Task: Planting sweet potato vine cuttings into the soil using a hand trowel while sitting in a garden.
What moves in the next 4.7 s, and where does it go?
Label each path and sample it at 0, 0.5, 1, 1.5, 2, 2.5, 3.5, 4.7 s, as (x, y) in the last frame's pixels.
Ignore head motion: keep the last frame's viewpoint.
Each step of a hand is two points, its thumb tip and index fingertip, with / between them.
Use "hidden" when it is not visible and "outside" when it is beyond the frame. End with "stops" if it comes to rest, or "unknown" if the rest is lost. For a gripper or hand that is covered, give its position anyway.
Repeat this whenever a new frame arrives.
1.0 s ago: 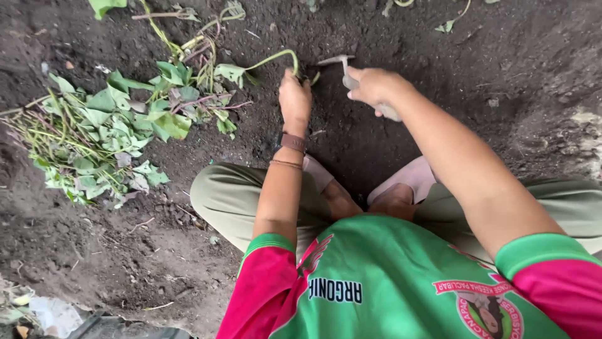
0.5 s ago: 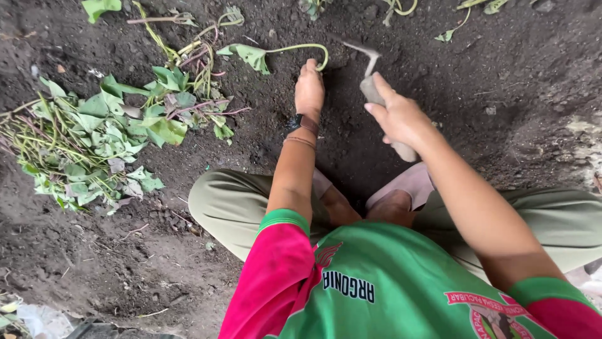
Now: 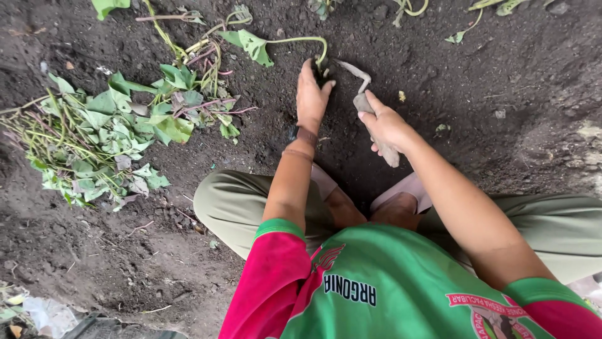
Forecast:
hand trowel with wooden handle: (363, 102) (358, 104) (368, 105) (388, 116) (383, 150) (358, 123) (364, 190) (176, 243)
single curved sweet potato cutting: (290, 40) (305, 46) stops
small bunch of sweet potato cuttings: (195, 85) (195, 85) (195, 85) (195, 85) (195, 85) (195, 85) (191, 141) (161, 198)
left hand: (332, 83)/(310, 59) (337, 89)/(321, 76) (331, 91)/(311, 75) (312, 88)/(312, 86) (306, 81)/(309, 89) (223, 80)/(172, 42) (158, 160)/(152, 138) (149, 235)/(155, 235)
right hand: (362, 113)/(370, 90) (356, 119)/(362, 95) (369, 120)/(374, 97) (386, 134)/(395, 110) (384, 167)/(392, 141) (353, 139)/(362, 113) (367, 222)/(358, 211) (199, 269)/(196, 249)

